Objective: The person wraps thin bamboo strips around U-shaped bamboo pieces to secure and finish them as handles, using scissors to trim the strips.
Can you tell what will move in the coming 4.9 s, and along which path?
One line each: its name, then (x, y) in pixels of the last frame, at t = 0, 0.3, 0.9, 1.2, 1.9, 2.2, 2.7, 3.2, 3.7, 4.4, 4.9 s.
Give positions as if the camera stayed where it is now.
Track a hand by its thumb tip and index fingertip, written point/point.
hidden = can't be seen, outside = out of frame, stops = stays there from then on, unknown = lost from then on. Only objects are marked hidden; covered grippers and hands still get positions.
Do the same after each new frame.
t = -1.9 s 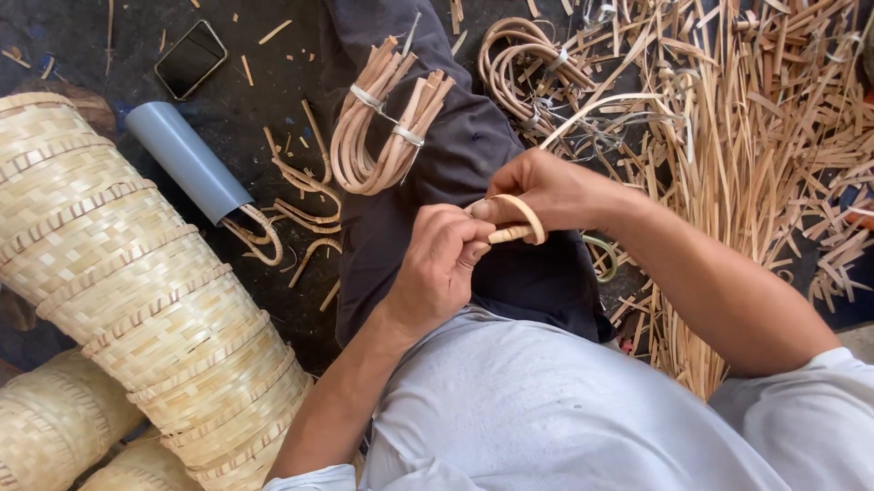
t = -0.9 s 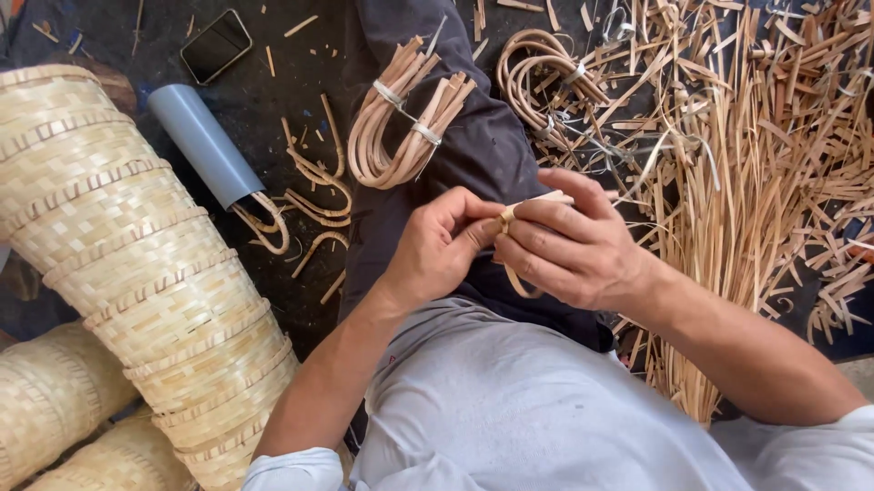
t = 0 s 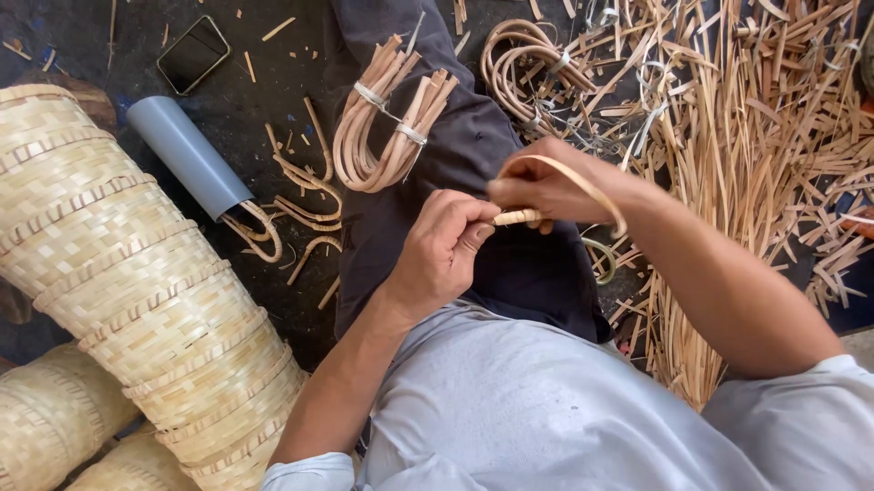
U-shaped bamboo handle: (513, 217) (516, 204) (496, 211) (490, 206) (449, 222) (441, 248) (473, 260) (451, 214) (437, 243) (469, 236) (458, 208)
thin bamboo wrapping strip: (574, 175) (640, 191) (549, 266) (553, 231) (464, 315) (495, 266) (520, 210) (526, 220) (498, 257) (550, 215) (449, 251)
left hand: (491, 225)/(489, 212) (491, 215)/(488, 205) (499, 223)/(498, 208) (488, 228)/(490, 210) (412, 239)/(423, 223) (440, 262)/(444, 250) (441, 266)/(444, 249) (413, 231)/(421, 221) (440, 255)/(441, 242) (435, 244)/(440, 231) (427, 225)/(438, 212)
right hand: (497, 192)/(504, 206) (684, 164)/(705, 178) (502, 222)/(501, 208) (486, 219)/(493, 203) (433, 279)/(429, 259) (441, 250)/(443, 233) (434, 234)/(457, 257) (570, 192)/(600, 180) (436, 250)/(436, 229) (520, 195)/(534, 206) (496, 238)/(483, 225)

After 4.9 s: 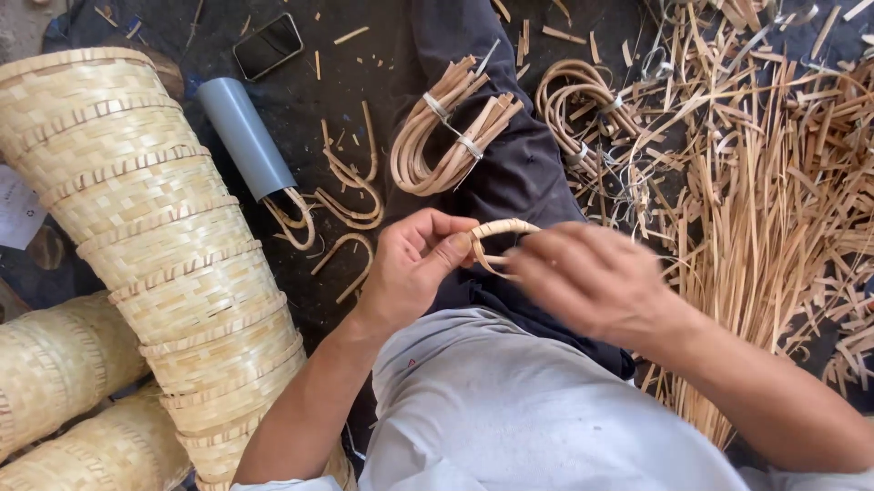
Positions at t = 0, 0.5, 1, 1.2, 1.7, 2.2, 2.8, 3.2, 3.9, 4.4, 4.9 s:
U-shaped bamboo handle: (497, 226) (509, 258) (510, 247) (494, 235) (484, 228) (507, 232) (542, 295) (521, 238) (511, 164) (507, 172) (525, 222)
thin bamboo wrapping strip: (486, 265) (527, 232) (508, 211) (480, 202) (606, 198) (497, 281) (631, 306) (530, 270) (493, 203) (502, 200) (522, 225)
left hand: (466, 238)/(477, 228) (492, 269)/(494, 255) (477, 252)/(481, 239) (456, 243)/(460, 232) (448, 245)/(454, 235) (471, 260)/(477, 249) (511, 372)/(535, 366) (510, 262)/(514, 249) (465, 184)/(475, 171) (469, 179)/(480, 173) (496, 222)/(504, 216)
right hand: (533, 259)/(523, 245) (489, 230)/(491, 235) (514, 222)/(507, 237) (559, 282)/(565, 245) (670, 223)/(660, 221) (504, 305)/(511, 278) (547, 404)/(578, 404) (545, 306)/(547, 301) (516, 228)/(514, 221) (520, 220)/(520, 215) (541, 221)/(537, 224)

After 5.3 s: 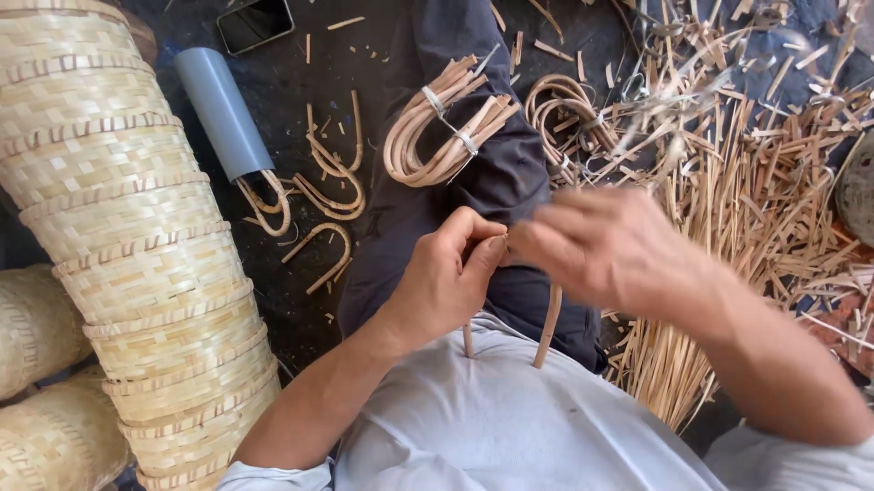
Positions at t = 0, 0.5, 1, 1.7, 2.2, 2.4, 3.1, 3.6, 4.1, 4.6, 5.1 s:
U-shaped bamboo handle: (519, 248) (499, 182) (489, 178) (500, 190) (507, 200) (523, 223) (509, 186) (503, 174) (526, 258) (490, 203) (479, 186)
thin bamboo wrapping strip: (511, 239) (484, 221) (479, 212) (492, 224) (501, 227) (506, 224) (495, 211) (499, 207) (519, 237) (482, 241) (478, 225)
left hand: (502, 238)/(502, 236) (460, 195)/(463, 187) (452, 188)/(457, 183) (468, 193)/(476, 187) (478, 206)/(488, 200) (498, 223)/(506, 218) (480, 200)/(487, 191) (466, 185)/(474, 175) (501, 257)/(504, 249) (457, 217)/(467, 205) (440, 199)/(447, 189)
right hand: (527, 242)/(528, 230) (505, 260)/(501, 243) (499, 249)/(493, 244) (502, 253)/(502, 242) (518, 255)/(516, 251) (525, 221)/(520, 221) (522, 275)/(514, 231) (521, 245)/(508, 245) (537, 237)/(537, 221) (504, 292)/(500, 266) (506, 260)/(497, 260)

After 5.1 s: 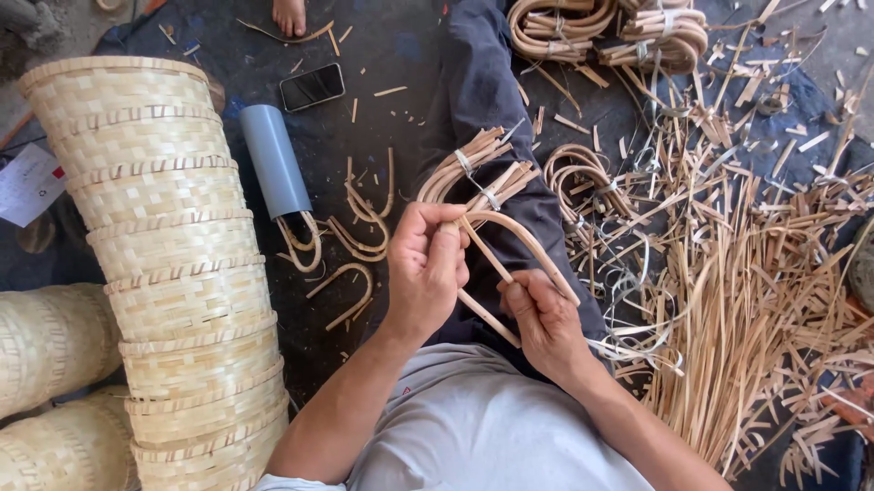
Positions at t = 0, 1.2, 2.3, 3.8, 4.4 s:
U-shaped bamboo handle: (489, 215) (523, 277) (476, 226) (504, 244) (536, 290)
thin bamboo wrapping strip: (488, 254) (517, 225) (485, 260) (503, 261) (522, 314)
left hand: (455, 225)/(462, 217) (502, 274)/(506, 271) (447, 233)/(456, 228) (472, 250)/(487, 242) (513, 276)/(524, 270)
right hand: (512, 287)/(504, 286) (535, 205)/(535, 201) (512, 298)/(502, 291) (523, 270)/(517, 282) (522, 364)/(529, 342)

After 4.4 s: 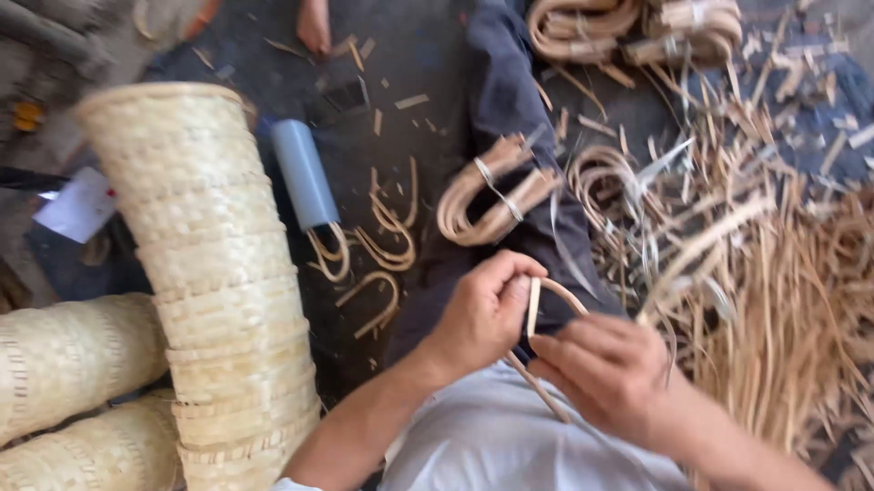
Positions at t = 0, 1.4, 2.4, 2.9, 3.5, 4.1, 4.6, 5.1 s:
U-shaped bamboo handle: (549, 284) (518, 268) (534, 279) (541, 289) (548, 240) (526, 236) (544, 279) (545, 261)
thin bamboo wrapping strip: (533, 308) (566, 256) (532, 296) (536, 263) (535, 263) (518, 264) (543, 250) (536, 275)
left hand: (525, 270)/(536, 264) (491, 260)/(501, 254) (515, 279)/(523, 265) (523, 285)/(525, 280) (520, 245)/(525, 231) (498, 242)/(506, 232) (523, 279)/(529, 275) (521, 259)/(533, 248)
right hand: (535, 359)/(540, 337) (606, 274)/(602, 259) (541, 311)/(533, 318) (554, 258)/(548, 239) (544, 296)/(537, 278) (534, 296)/(521, 305) (556, 241)/(554, 233) (551, 321)/(545, 292)

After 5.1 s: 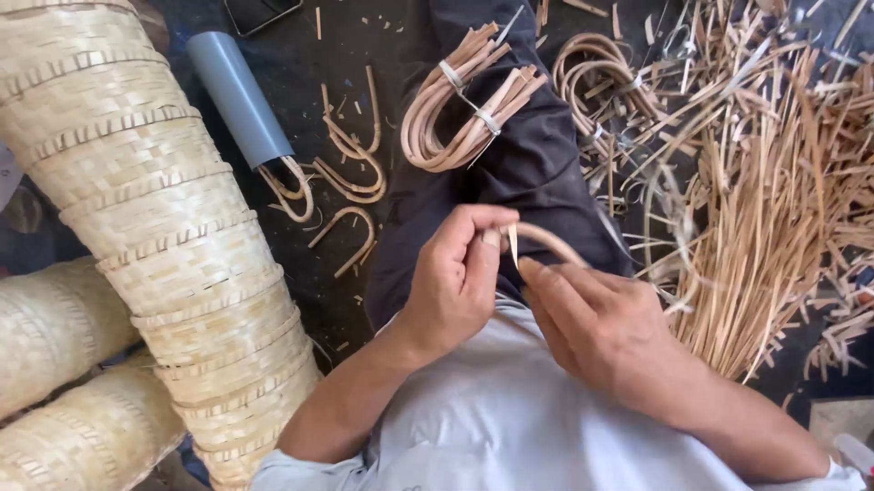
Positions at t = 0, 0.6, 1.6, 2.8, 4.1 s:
U-shaped bamboo handle: (524, 230) (516, 208) (501, 221) (506, 258) (560, 372)
thin bamboo wrapping strip: (513, 245) (514, 233) (489, 247) (511, 220) hidden
left hand: (496, 229)/(509, 215) (485, 212)/(503, 201) (465, 220)/(489, 212) (487, 258)/(493, 254) (475, 288)/(485, 282)
right hand: (531, 298)/(524, 267) (534, 264)/(525, 274) (516, 302)/(504, 271) (529, 204)/(535, 194) (554, 246)/(537, 234)

